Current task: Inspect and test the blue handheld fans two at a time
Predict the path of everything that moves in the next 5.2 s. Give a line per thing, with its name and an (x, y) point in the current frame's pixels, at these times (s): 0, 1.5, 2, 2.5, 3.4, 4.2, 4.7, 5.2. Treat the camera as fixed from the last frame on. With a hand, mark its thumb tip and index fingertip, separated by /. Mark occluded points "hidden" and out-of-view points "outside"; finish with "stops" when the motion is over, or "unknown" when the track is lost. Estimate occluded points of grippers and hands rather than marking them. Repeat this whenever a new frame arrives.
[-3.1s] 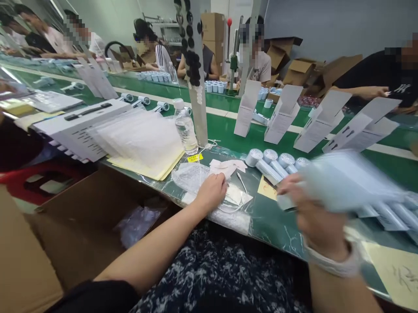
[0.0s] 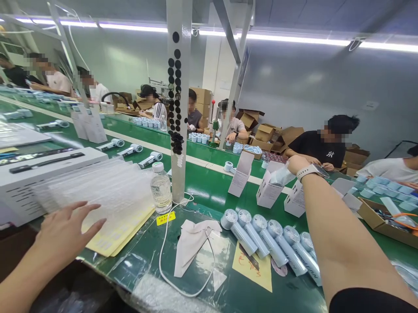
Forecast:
light blue handheld fan: (238, 231) (232, 238) (242, 232) (256, 224) (207, 293) (197, 296) (225, 260) (287, 174)
clear bubble wrap bag: hidden (96, 201) (162, 242) (163, 244) (171, 230) (194, 302) (233, 259) (290, 174)
left hand: (96, 211)/(96, 208) (87, 211)/(81, 213) (191, 264)/(198, 254) (191, 261)/(198, 258) (199, 287)/(218, 272) (198, 251)/(207, 236) (212, 287)/(228, 289) (105, 204)/(91, 202)
right hand: (277, 155)/(280, 150) (236, 252)/(238, 251) unknown

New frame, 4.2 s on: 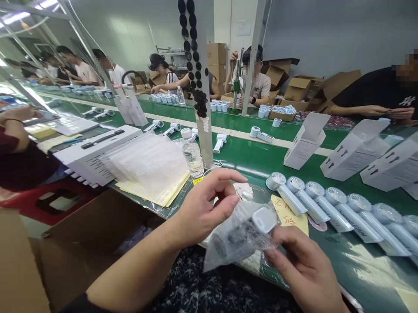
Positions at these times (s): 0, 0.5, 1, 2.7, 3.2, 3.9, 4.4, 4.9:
light blue handheld fan: (245, 231) (264, 208) (338, 125) (337, 131) hidden hidden hidden hidden
clear bubble wrap bag: (236, 237) (270, 209) (340, 126) (337, 131) hidden hidden hidden hidden
left hand: (238, 198)/(247, 185) (253, 228)/(269, 230) (147, 166)/(136, 165) (133, 169)/(135, 175) (138, 167)/(137, 173) (158, 156)/(153, 155) (149, 159)/(145, 158) (146, 173)/(144, 168)
right hand: (261, 243)/(263, 248) (273, 200)/(270, 205) (355, 126)/(361, 119) (337, 112)/(344, 105) unknown

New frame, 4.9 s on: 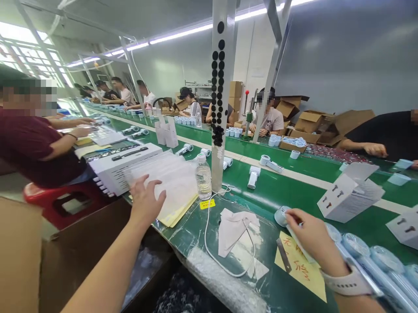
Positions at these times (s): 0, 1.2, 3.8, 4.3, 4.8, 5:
light blue handheld fan: (291, 228) (263, 229) hidden hidden hidden hidden
light blue handheld fan: (253, 177) (253, 177) (253, 177) (248, 177) (243, 177) (241, 177)
light blue handheld fan: (227, 163) (227, 163) (227, 163) (227, 163) (225, 169) (224, 173)
clear bubble wrap bag: (167, 178) (216, 222) hidden hidden hidden hidden
left hand: (162, 189)/(160, 184) (230, 223)/(229, 228) (260, 207)/(264, 208) (251, 203)/(255, 200) (248, 193)/(244, 190) (247, 185)/(253, 192)
right hand: (291, 214)/(288, 218) (269, 248)/(265, 240) unknown

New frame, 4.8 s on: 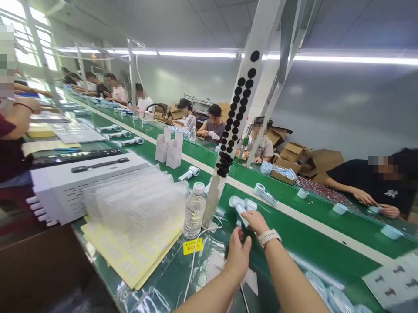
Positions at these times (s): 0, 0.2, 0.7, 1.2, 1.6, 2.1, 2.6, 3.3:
light blue handheld fan: (269, 233) (268, 235) (278, 251) (282, 247) (277, 246) (286, 255) (280, 250) (292, 256)
light blue handheld fan: (248, 222) (252, 236) (260, 243) (264, 242) (261, 242) (270, 250) (263, 246) (276, 254)
white charging cable: (243, 296) (243, 296) outside outside outside outside outside outside
left hand: (250, 235)/(244, 230) (251, 226)/(256, 234) (243, 220)/(259, 240) (240, 217)/(259, 238) (241, 219)/(257, 243) (249, 227)/(264, 251) (242, 223)/(257, 247) (250, 237)/(265, 255)

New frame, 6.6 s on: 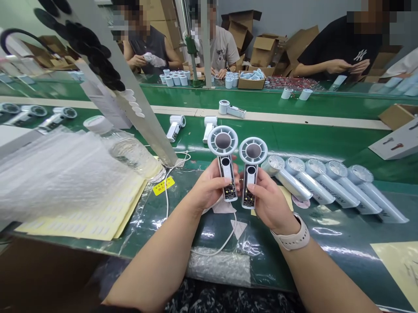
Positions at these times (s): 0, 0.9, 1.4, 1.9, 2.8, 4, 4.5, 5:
light blue handheld fan: (251, 169) (257, 168) (257, 168) (258, 170) (265, 178) (268, 173) (263, 175) (283, 191)
light blue handheld fan: (225, 160) (227, 163) (226, 162) (228, 167) (230, 169) (239, 171) (237, 172) (241, 197)
left hand: (234, 181)/(234, 161) (237, 174)/(235, 164) (236, 171)/(232, 164) (228, 159)/(228, 162) (234, 167)/(238, 171) (234, 174)/(229, 167) (237, 171)/(228, 170) (249, 190)/(253, 183)
right hand: (246, 182)/(241, 170) (252, 175)/(250, 173) (252, 173)/(250, 171) (267, 162)/(250, 171) (270, 168)/(259, 182) (267, 166)/(265, 161) (267, 169)/(260, 163) (260, 211)/(266, 170)

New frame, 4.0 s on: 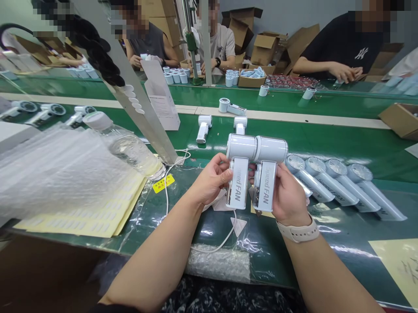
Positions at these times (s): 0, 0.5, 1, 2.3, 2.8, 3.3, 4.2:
light blue handheld fan: (268, 170) (263, 173) (284, 188) (348, 189) (275, 172) (252, 177) (398, 143)
light blue handheld fan: (239, 169) (238, 170) (241, 194) (201, 172) (231, 172) (234, 183) (367, 145)
left hand: (235, 172)/(229, 165) (237, 169)/(228, 167) (249, 188)/(253, 180) (244, 184)/(233, 177) (230, 163)/(246, 171) (219, 154)/(245, 158) (208, 149)/(231, 145)
right hand: (268, 164)/(266, 159) (267, 167)/(260, 161) (260, 208)/(267, 168) (315, 190)/(308, 186) (271, 164)/(267, 171) (241, 177)/(245, 164) (363, 168)/(409, 142)

